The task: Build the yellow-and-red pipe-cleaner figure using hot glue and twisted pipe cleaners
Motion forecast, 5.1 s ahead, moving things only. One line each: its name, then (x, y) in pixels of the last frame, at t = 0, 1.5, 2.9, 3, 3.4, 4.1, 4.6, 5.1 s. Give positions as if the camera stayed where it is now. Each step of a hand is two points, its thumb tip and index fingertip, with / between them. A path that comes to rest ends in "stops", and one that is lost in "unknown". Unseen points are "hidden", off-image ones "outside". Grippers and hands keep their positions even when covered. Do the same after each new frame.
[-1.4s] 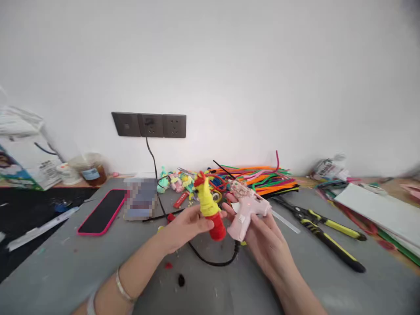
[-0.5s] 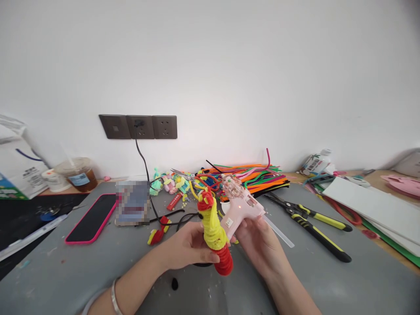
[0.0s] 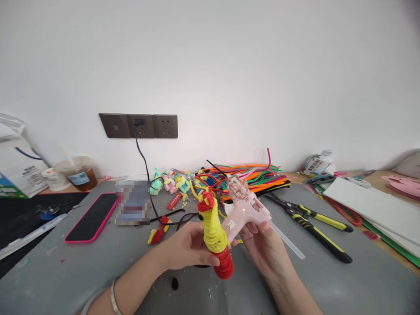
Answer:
yellow-and-red pipe-cleaner figure: (215, 234) (185, 186) (193, 188) stops
pink hot glue gun: (244, 208) (247, 206) (239, 214) (239, 214) (239, 214) (240, 213) (241, 223) (245, 226)
left hand: (222, 267)/(231, 250) (194, 199)/(195, 195) (197, 202)/(199, 197) (197, 202)/(199, 197) (197, 203)/(199, 197) (196, 203)/(198, 199) (197, 203)/(198, 196) (199, 204)/(200, 198)
right hand: (262, 220)/(248, 203) (254, 211)/(229, 214) (238, 222)/(236, 248) (237, 222)/(235, 247) (239, 222)/(226, 236) (240, 222)/(226, 232) (242, 234)/(224, 229) (243, 235)/(229, 240)

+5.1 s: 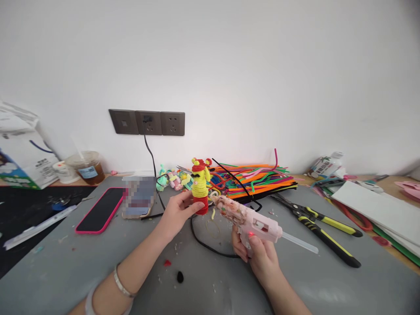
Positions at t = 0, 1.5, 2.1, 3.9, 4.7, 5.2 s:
yellow-and-red pipe-cleaner figure: (200, 187) (201, 188) (199, 186) (193, 196) stops
pink hot glue gun: (252, 225) (249, 218) (247, 216) (235, 210) (225, 212) (224, 219)
left hand: (206, 201)/(206, 195) (206, 203)/(206, 195) (204, 201)/(205, 194) (237, 229)/(230, 207) (235, 228)/(226, 221) (226, 222)/(232, 238)
right hand: (250, 233)/(234, 238) (244, 224)/(241, 245) (243, 224)/(237, 242) unknown

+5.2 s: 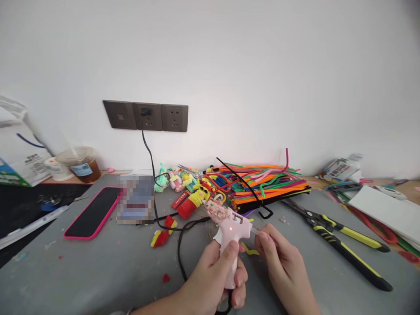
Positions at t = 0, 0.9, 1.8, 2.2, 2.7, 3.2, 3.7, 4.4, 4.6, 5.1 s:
left hand: (235, 236)/(240, 251) (232, 231)/(231, 250) (231, 230)/(229, 250) (231, 231)/(229, 251) (234, 233)/(234, 251) (227, 225)/(235, 251) (230, 226)/(236, 256) (227, 222)/(234, 254) (222, 224)/(232, 251) (223, 227)/(233, 255)
right hand: (258, 234)/(263, 256) (251, 231)/(261, 255) (248, 232)/(260, 255) (247, 230)/(259, 254) (253, 227)/(262, 257) (256, 231)/(261, 258) (251, 230)/(258, 262) (248, 229)/(256, 260) stops

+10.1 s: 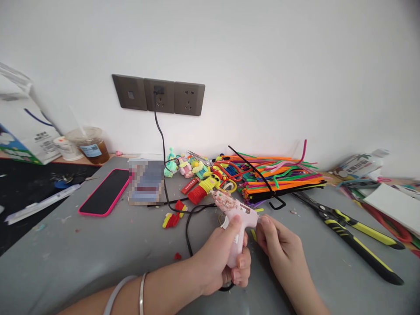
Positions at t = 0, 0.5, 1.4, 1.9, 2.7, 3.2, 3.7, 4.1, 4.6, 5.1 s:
pink hot glue gun: (238, 215) (236, 216) (235, 217) (235, 216) (237, 214) (250, 221) (265, 233) (273, 225) (270, 222) (330, 259)
left hand: (239, 210)/(245, 242) (238, 210)/(243, 242) (234, 212)/(242, 242) (235, 211)/(243, 241) (238, 210)/(244, 241) (256, 224)/(250, 250) (275, 267)/(260, 283) (248, 269)/(228, 268) (193, 186)/(183, 194) (197, 201)/(190, 194)
right hand: (262, 216)/(268, 245) (258, 216)/(265, 244) (255, 215)/(262, 241) (256, 214)/(261, 240) (258, 215)/(264, 242) (263, 226)/(252, 240) (260, 233)/(247, 251) (269, 228)/(248, 231) (262, 219)/(245, 224) (321, 253)/(311, 233)

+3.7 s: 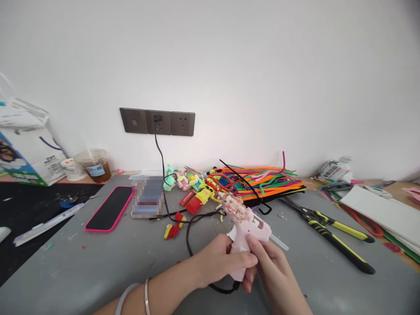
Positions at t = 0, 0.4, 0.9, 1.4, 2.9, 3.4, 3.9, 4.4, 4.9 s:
yellow-and-red pipe-cleaner figure: (202, 197) (202, 197) (202, 197) (201, 197) (185, 161) (177, 158) (179, 159) (188, 163) (186, 163)
pink hot glue gun: (247, 229) (253, 222) (252, 221) (305, 251) (302, 246) stops
red pipe-cleaner piece with yellow tip: (171, 231) (171, 231) (171, 231) (171, 231) (171, 231) (172, 232) (196, 214) (212, 202) (199, 215)
left hand: (260, 260)/(251, 278) (240, 265)/(225, 269) (191, 197)/(183, 205) (195, 211)/(188, 206) (190, 181)/(183, 181) (183, 177)/(176, 178) (186, 177)/(179, 179) (195, 182)/(189, 181) (194, 182)/(188, 181)
right hand: (248, 233)/(240, 252) (254, 227)/(240, 234) (248, 221)/(237, 228) (301, 248)/(294, 233) (274, 251)/(268, 242) (182, 232)/(172, 227) (195, 211)/(199, 213) (210, 199)/(210, 198) (197, 211)/(199, 212)

